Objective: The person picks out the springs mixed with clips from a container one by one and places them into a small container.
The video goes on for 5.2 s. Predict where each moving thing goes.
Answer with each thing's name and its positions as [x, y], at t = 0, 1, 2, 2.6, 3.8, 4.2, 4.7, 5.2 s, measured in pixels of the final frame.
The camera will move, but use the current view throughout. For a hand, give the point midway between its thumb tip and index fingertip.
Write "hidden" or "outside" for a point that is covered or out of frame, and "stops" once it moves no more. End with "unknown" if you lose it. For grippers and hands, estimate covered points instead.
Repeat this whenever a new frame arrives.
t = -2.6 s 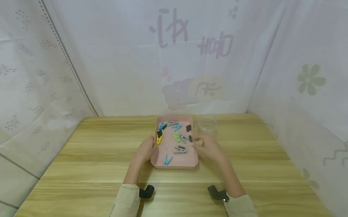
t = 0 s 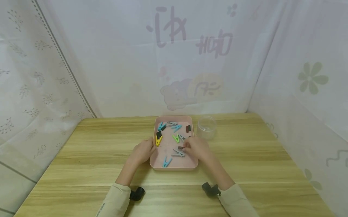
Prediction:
small dark spring: [181, 148] [185, 139] [192, 133] [195, 130] [203, 127] [205, 126] [207, 124] [208, 124]
right hand: [190, 150] [192, 143] [199, 136] [203, 134] [211, 130] [214, 129] [216, 127] [218, 127]

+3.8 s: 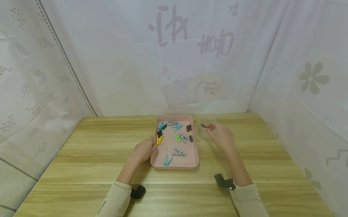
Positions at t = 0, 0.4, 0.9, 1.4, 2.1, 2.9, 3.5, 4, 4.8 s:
small dark spring: [203, 126] [206, 125] [208, 124] [209, 124] [209, 123] [209, 123] [207, 134] stops
right hand: [212, 129] [214, 128] [217, 126] [218, 126] [218, 125] [219, 126] [219, 126] [218, 125] [214, 125]

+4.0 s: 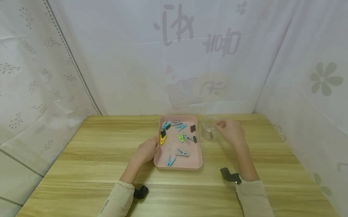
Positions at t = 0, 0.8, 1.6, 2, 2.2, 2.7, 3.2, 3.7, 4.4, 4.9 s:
right hand: [223, 126] [219, 126] [209, 129] [204, 133] [203, 135] [200, 137] stops

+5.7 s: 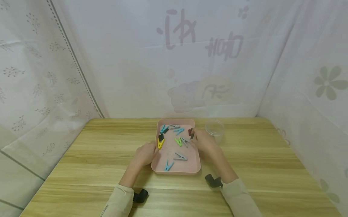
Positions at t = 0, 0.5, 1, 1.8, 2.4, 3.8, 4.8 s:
small dark spring: [192, 136] [194, 132] [195, 133] [198, 130] [204, 126] [212, 125] [217, 126]
left hand: [162, 150] [162, 150] [162, 145] stops
right hand: [198, 139] [199, 134] [201, 134] [204, 132] [209, 127] [217, 126] [222, 126]

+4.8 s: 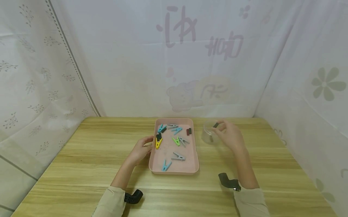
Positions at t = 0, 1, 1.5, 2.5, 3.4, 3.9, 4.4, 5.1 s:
small dark spring: [216, 125] [218, 127] [218, 128] [211, 142] [211, 142] hidden hidden hidden
right hand: [221, 125] [224, 128] [224, 129] [225, 126] [216, 124] [209, 126] [198, 132] [199, 134]

